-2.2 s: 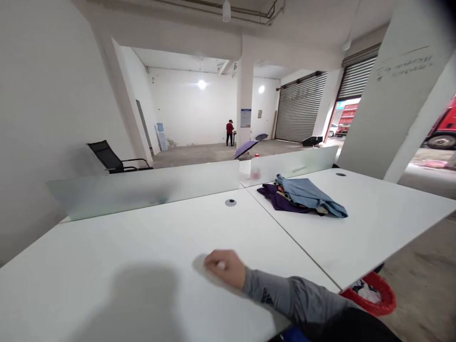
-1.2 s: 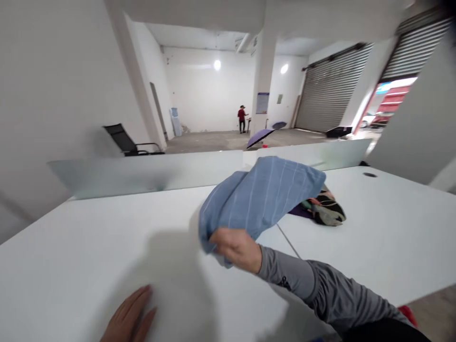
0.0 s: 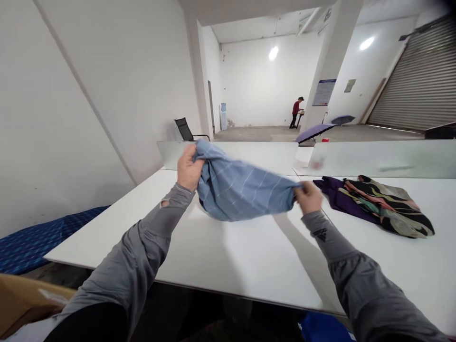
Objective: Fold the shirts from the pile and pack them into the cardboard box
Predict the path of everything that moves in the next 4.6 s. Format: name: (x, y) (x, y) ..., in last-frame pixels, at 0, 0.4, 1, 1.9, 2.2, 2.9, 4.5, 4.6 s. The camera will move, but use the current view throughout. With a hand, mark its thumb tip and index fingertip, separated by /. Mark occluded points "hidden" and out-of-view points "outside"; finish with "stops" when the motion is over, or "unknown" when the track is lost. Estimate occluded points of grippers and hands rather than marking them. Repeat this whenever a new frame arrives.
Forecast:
blue checked button-up shirt: (241, 188) (255, 230) (255, 249) (261, 256) (272, 262) (254, 262) (266, 222) (263, 214)
left hand: (204, 157)/(205, 153) (182, 231)/(190, 231) (218, 241)/(223, 243) outside/(311, 340) (250, 251)/(248, 237) (203, 224)/(203, 226) (193, 150)/(193, 150) (205, 145)/(201, 140)

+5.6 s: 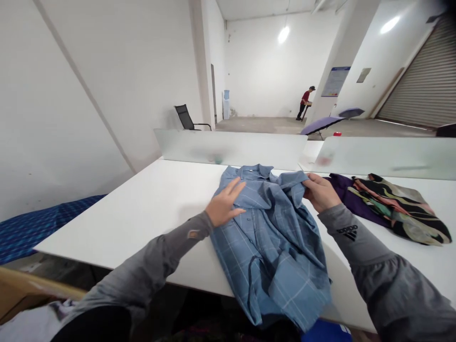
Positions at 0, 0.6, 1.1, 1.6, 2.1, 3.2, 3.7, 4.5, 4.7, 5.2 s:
blue checked button-up shirt: (269, 237) (264, 237) (262, 234) (261, 240) (257, 236) (252, 226) (251, 223) (251, 233) stops
left hand: (243, 205)/(243, 182) (192, 163)/(198, 161) (194, 219)/(195, 212) (204, 248)/(206, 256) (213, 300)/(214, 302) (218, 182)/(219, 176) (207, 178)/(209, 179) (205, 246)/(205, 235) (205, 245)/(203, 234) (202, 244)/(199, 239)
right hand: (300, 177)/(301, 181) (347, 174)/(351, 178) (301, 230)/(298, 220) (302, 236)/(304, 243) (284, 239)/(281, 241) (280, 191)/(287, 183) (285, 184)/(280, 181) (306, 225)/(301, 218) (302, 228)/(295, 219) (304, 229)/(297, 224)

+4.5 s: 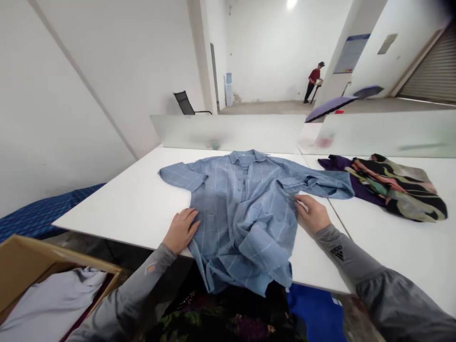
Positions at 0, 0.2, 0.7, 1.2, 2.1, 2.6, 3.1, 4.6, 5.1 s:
blue checked button-up shirt: (244, 211) (242, 211) (244, 212) (241, 211) (237, 223) (245, 208) (245, 201) stops
left hand: (199, 222)/(200, 213) (199, 221)/(198, 212) (195, 220)/(193, 215) (202, 263)/(197, 251) (157, 263)/(152, 256) (219, 184)/(220, 175) (221, 172)/(222, 167) (234, 202)/(235, 189) (234, 200)/(236, 188)
right hand: (297, 202)/(293, 197) (292, 204)/(285, 197) (293, 206)/(288, 202) (276, 255)/(267, 244) (357, 315)/(335, 306) (279, 190)/(279, 182) (279, 176)/(278, 171) (223, 161)/(225, 157) (258, 155)/(261, 155)

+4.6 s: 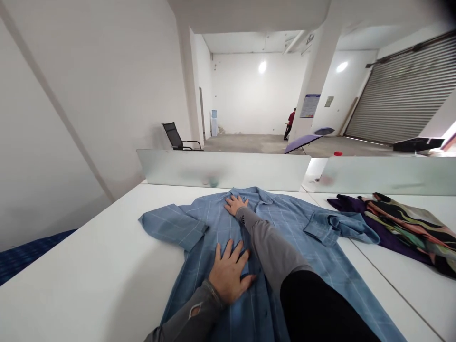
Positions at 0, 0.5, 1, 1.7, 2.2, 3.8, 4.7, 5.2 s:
blue checked button-up shirt: (256, 261) (259, 264) (255, 255) (256, 272) (259, 285) hidden (259, 275) (268, 299)
left hand: (255, 277)/(251, 251) (255, 273)/(252, 248) (253, 279)/(250, 252) (250, 277)/(248, 253) (243, 266)/(242, 247) unknown
right hand: (225, 204)/(225, 199) (264, 197)/(266, 196) unknown

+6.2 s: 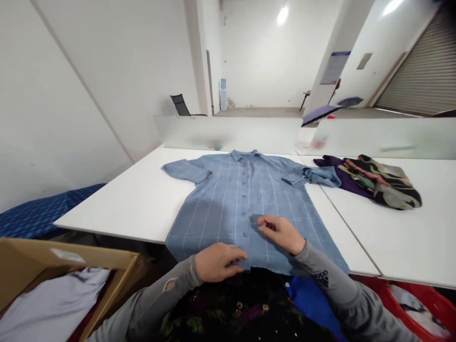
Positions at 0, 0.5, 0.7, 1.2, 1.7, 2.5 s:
blue checked button-up shirt: (247, 204) (250, 203) (250, 200) (251, 197) (251, 194) (247, 201)
left hand: (243, 264)/(248, 259) (258, 194)/(255, 184) (256, 195)/(254, 186) (256, 194)/(254, 186) (256, 194)/(255, 186) (255, 190)/(252, 183)
right hand: (261, 227)/(257, 224) (274, 227)/(268, 215) (304, 190)/(295, 180) (403, 146)/(401, 142) (337, 94)/(330, 96) (290, 182)/(286, 181)

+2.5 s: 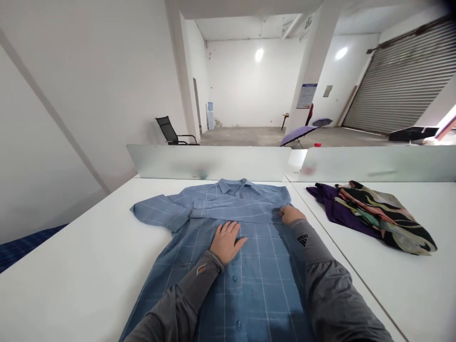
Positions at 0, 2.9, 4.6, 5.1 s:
left hand: (245, 238)/(241, 225) (252, 220)/(248, 212) (194, 209)/(191, 209) (191, 210)/(189, 210)
right hand: (284, 219)/(279, 218) (257, 202)/(255, 197) (276, 198)/(282, 199) (277, 197)/(278, 196)

